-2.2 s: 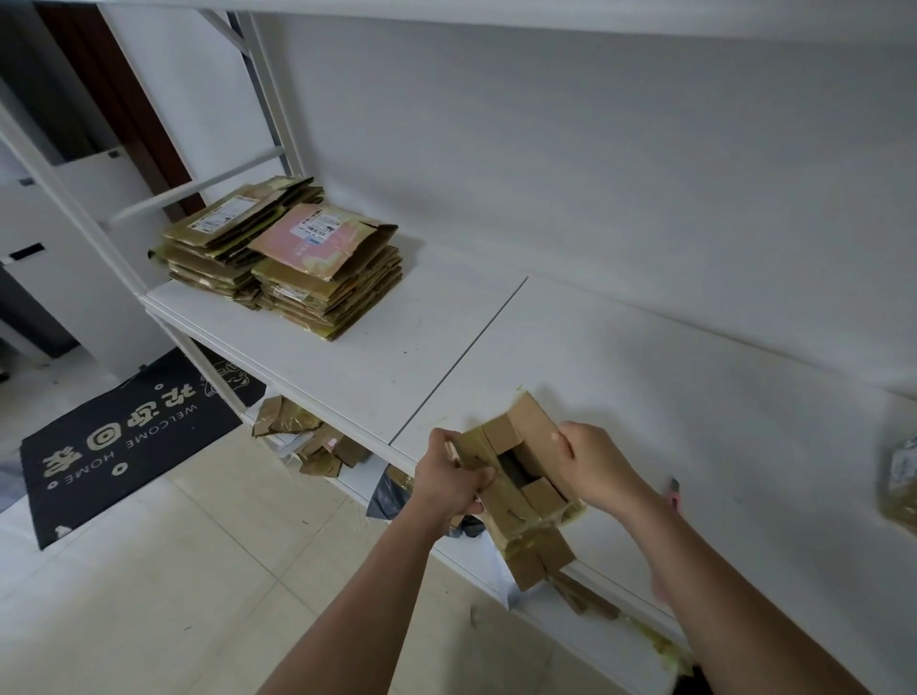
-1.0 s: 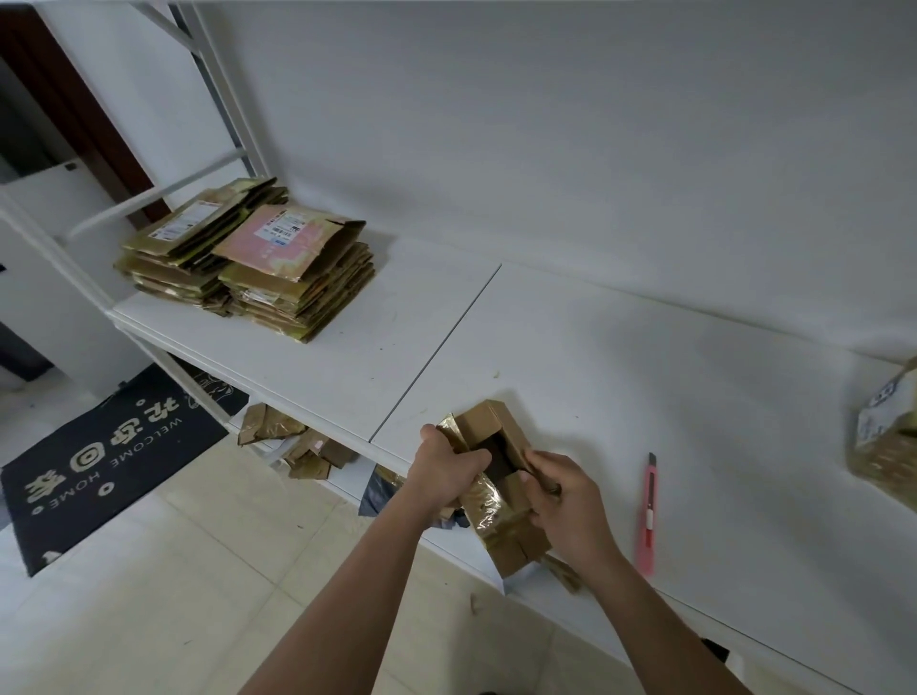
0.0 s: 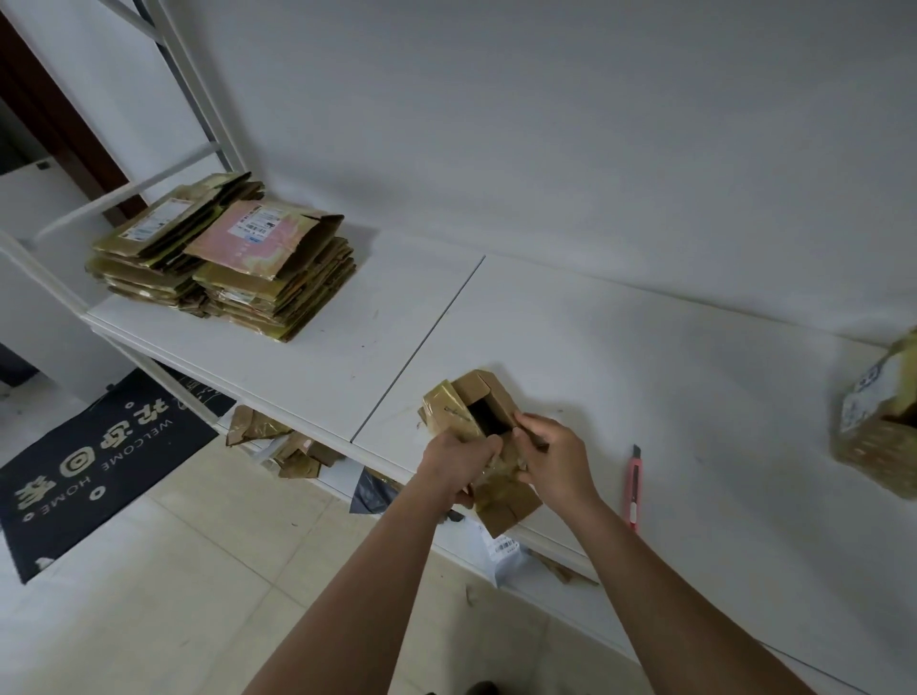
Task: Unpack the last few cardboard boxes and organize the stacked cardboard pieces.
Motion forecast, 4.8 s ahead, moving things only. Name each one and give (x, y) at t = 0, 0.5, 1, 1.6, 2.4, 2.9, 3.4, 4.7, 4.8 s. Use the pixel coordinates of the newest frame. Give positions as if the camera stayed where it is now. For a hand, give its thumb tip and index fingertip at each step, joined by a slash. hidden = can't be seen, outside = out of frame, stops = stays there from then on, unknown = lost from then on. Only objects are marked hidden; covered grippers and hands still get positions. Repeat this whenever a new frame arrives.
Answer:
small brown cardboard box: (481, 441) (499, 427) (506, 429) (500, 396) (526, 408) stops
pink utility knife: (632, 494) (632, 494) (631, 465) (631, 452) (639, 479) (613, 489) (608, 495) (608, 500) (599, 508)
left hand: (497, 442)/(477, 446) (511, 455)/(507, 412) (470, 465)/(494, 420) (510, 450)/(491, 401) (529, 456)/(529, 417) (523, 455)/(527, 422) (520, 455)/(523, 422) stops
right hand: (519, 430)/(515, 411) (553, 413)/(551, 398) (623, 479)/(637, 488) (597, 449)/(606, 424) (606, 458)/(598, 455) (580, 467)/(582, 467) (580, 471)/(579, 477) (585, 473)/(583, 480) (574, 480)/(572, 487)

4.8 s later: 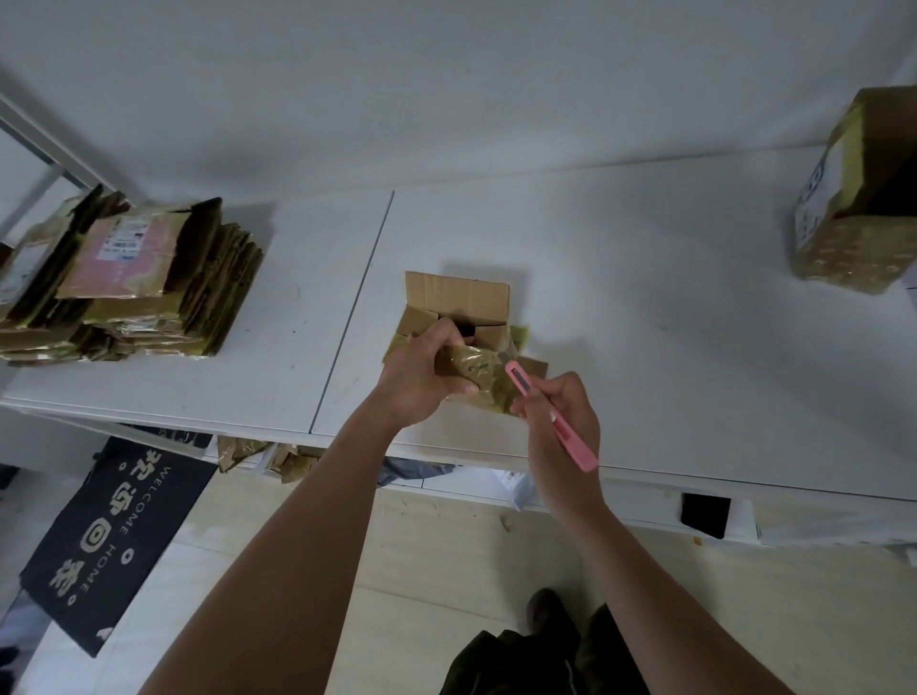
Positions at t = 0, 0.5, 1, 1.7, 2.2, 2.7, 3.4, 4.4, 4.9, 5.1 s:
small brown cardboard box: (464, 338) (461, 337) (459, 336) (461, 339) (449, 355) (439, 368) (401, 388) (397, 422) stops
pink utility knife: (552, 416) (550, 424) (563, 402) (610, 387) (598, 378) stops
left hand: (476, 388)/(461, 358) (475, 388)/(460, 358) (477, 384)/(460, 354) (482, 379)/(471, 347) (454, 404)/(458, 375) (430, 410)/(426, 384) (388, 397)/(352, 390) (364, 452)/(336, 438) (367, 453)/(328, 419) (356, 454)/(327, 420)
right hand: (531, 394)/(528, 402) (527, 404)/(523, 411) (541, 378)/(537, 390) (600, 382)/(601, 365) (472, 335)/(470, 324) (476, 351)/(479, 364) (439, 354)/(443, 365) (430, 420)/(418, 411) (413, 413)/(410, 371) (411, 417)/(409, 377)

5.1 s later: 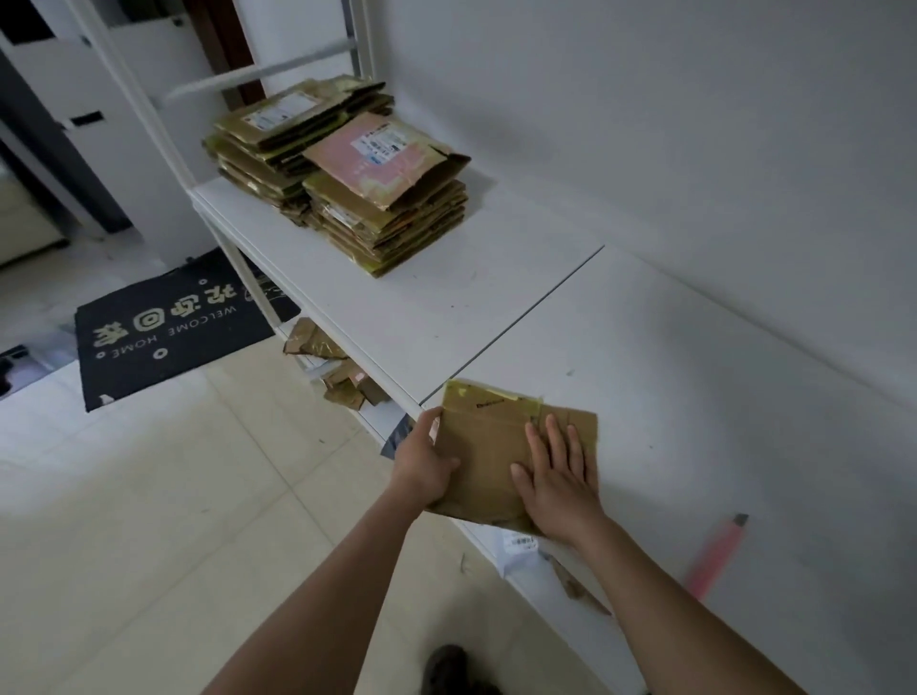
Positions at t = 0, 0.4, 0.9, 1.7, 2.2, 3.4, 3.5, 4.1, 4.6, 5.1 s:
small brown cardboard box: (509, 459) (429, 428) (291, 299) (386, 118) (385, 168) (368, 164) stops
left hand: (451, 455)/(442, 406) (355, 389)/(366, 327) (247, 284)/(260, 299) (332, 105)/(338, 118) (348, 158)/(347, 135) (349, 188)/(379, 142) (347, 175)/(379, 156) (456, 404)/(435, 393) (723, 464)/(662, 499) (891, 542)/(863, 554)
right hand: (516, 460)/(531, 421) (462, 394)/(482, 408) (324, 272)/(318, 296) (413, 135)/(441, 135) (404, 184)/(431, 170) (377, 201)/(405, 187) (377, 203)/(406, 187) (505, 444)/(556, 427) (737, 644)/(801, 631) outside

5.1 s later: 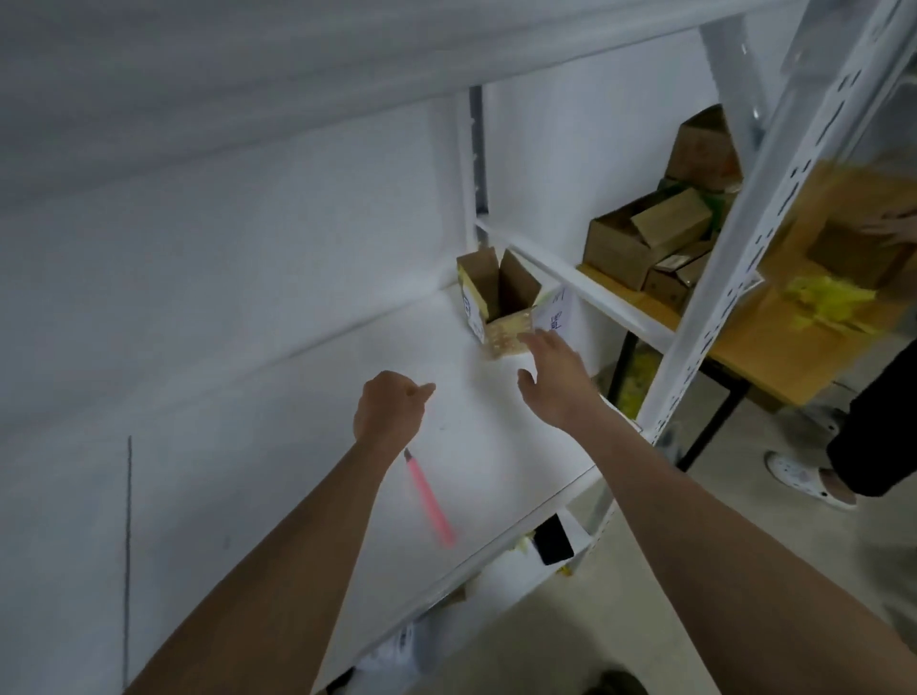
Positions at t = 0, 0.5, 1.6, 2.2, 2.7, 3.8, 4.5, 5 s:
pink utility knife: (430, 499) (430, 499) (430, 499) (444, 511) (483, 373) (492, 413) (593, 378) (528, 408)
yellow-taped cardboard box with white label: (499, 301) (498, 286) (322, 526) (361, 540) (466, 487) (476, 485) (470, 471) (454, 495)
left hand: (423, 393)/(419, 416) (447, 394)/(434, 376) (206, 526)/(247, 521) (311, 508)/(289, 524) (432, 460)/(405, 458) (444, 460)/(435, 458) (438, 454)/(419, 475) (431, 475)/(397, 456)
right hand: (522, 368)/(520, 338) (496, 325)/(501, 292) (373, 475)/(356, 483) (454, 483)/(442, 479) (447, 382)/(460, 382) (454, 441)/(468, 441) (538, 397)/(548, 400) (482, 416)/(493, 424)

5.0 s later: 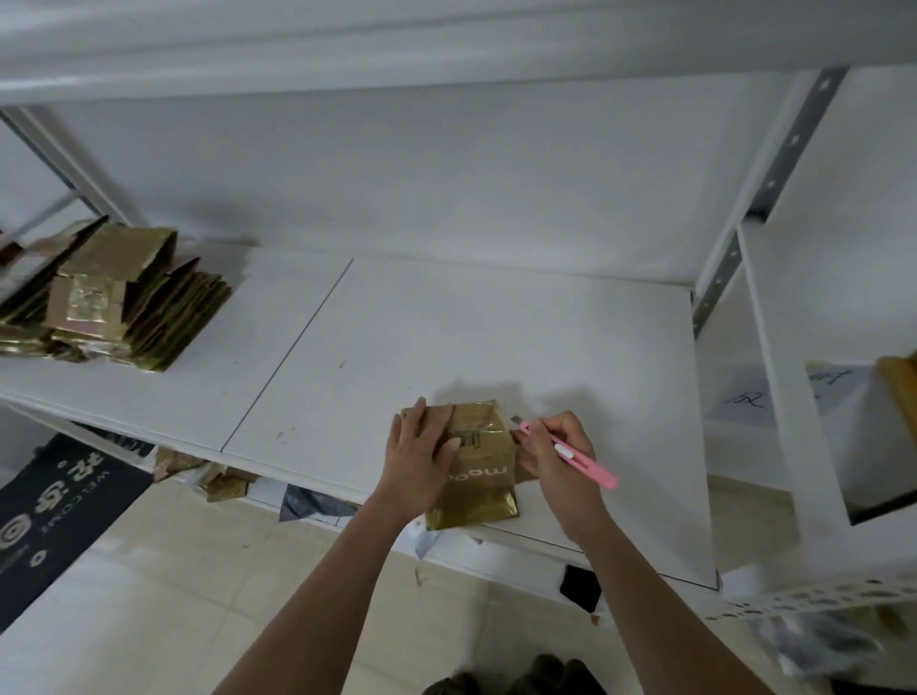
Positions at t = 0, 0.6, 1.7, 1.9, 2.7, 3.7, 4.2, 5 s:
pink utility knife: (567, 453) (555, 428) (587, 428) (563, 425) (583, 429) (589, 448) (576, 460) (538, 438)
yellow-taped cardboard box with white label: (473, 463) (470, 461) (474, 460) (472, 461) (472, 461) (473, 460) (456, 472) (449, 476)
left hand: (452, 432)/(445, 397) (467, 443)/(449, 401) (467, 446)/(449, 402) (468, 446)/(449, 402) (469, 446)/(450, 403) (471, 446)/(451, 402) (460, 418)/(412, 382) (465, 477)/(416, 397)
right hand: (529, 424)/(534, 439) (518, 407)/(522, 420) (539, 415)/(543, 431) (520, 408)/(525, 423) (535, 414)/(538, 429) (541, 436)/(545, 451) (537, 433)/(542, 442) (502, 409)/(506, 417)

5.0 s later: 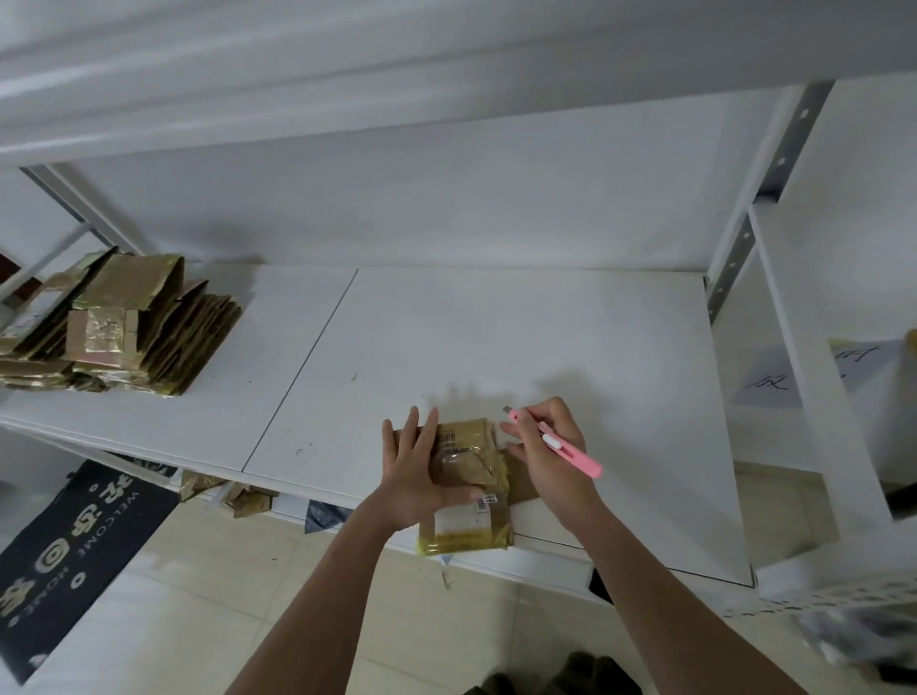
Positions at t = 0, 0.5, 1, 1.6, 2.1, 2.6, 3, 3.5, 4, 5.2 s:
pink utility knife: (555, 444) (539, 454) (535, 453) (531, 450) (523, 452) (543, 481) (525, 451) (532, 447) (541, 454) (591, 448)
left hand: (483, 485)/(429, 406) (481, 478)/(432, 401) (483, 477)/(432, 400) (485, 480)/(433, 402) (485, 477)/(433, 401) (486, 477)/(431, 401) (486, 474)/(431, 399) (487, 476)/(431, 401) (489, 475)/(432, 400) (468, 436)/(438, 434)
right hand: (516, 414)/(521, 422) (502, 423)/(510, 437) (499, 424)/(511, 438) (495, 419)/(504, 432) (495, 417)/(502, 429) (508, 446)/(515, 459) (492, 418)/(501, 430) (496, 421)/(506, 431) (500, 431)/(513, 440) (497, 453)/(500, 412)

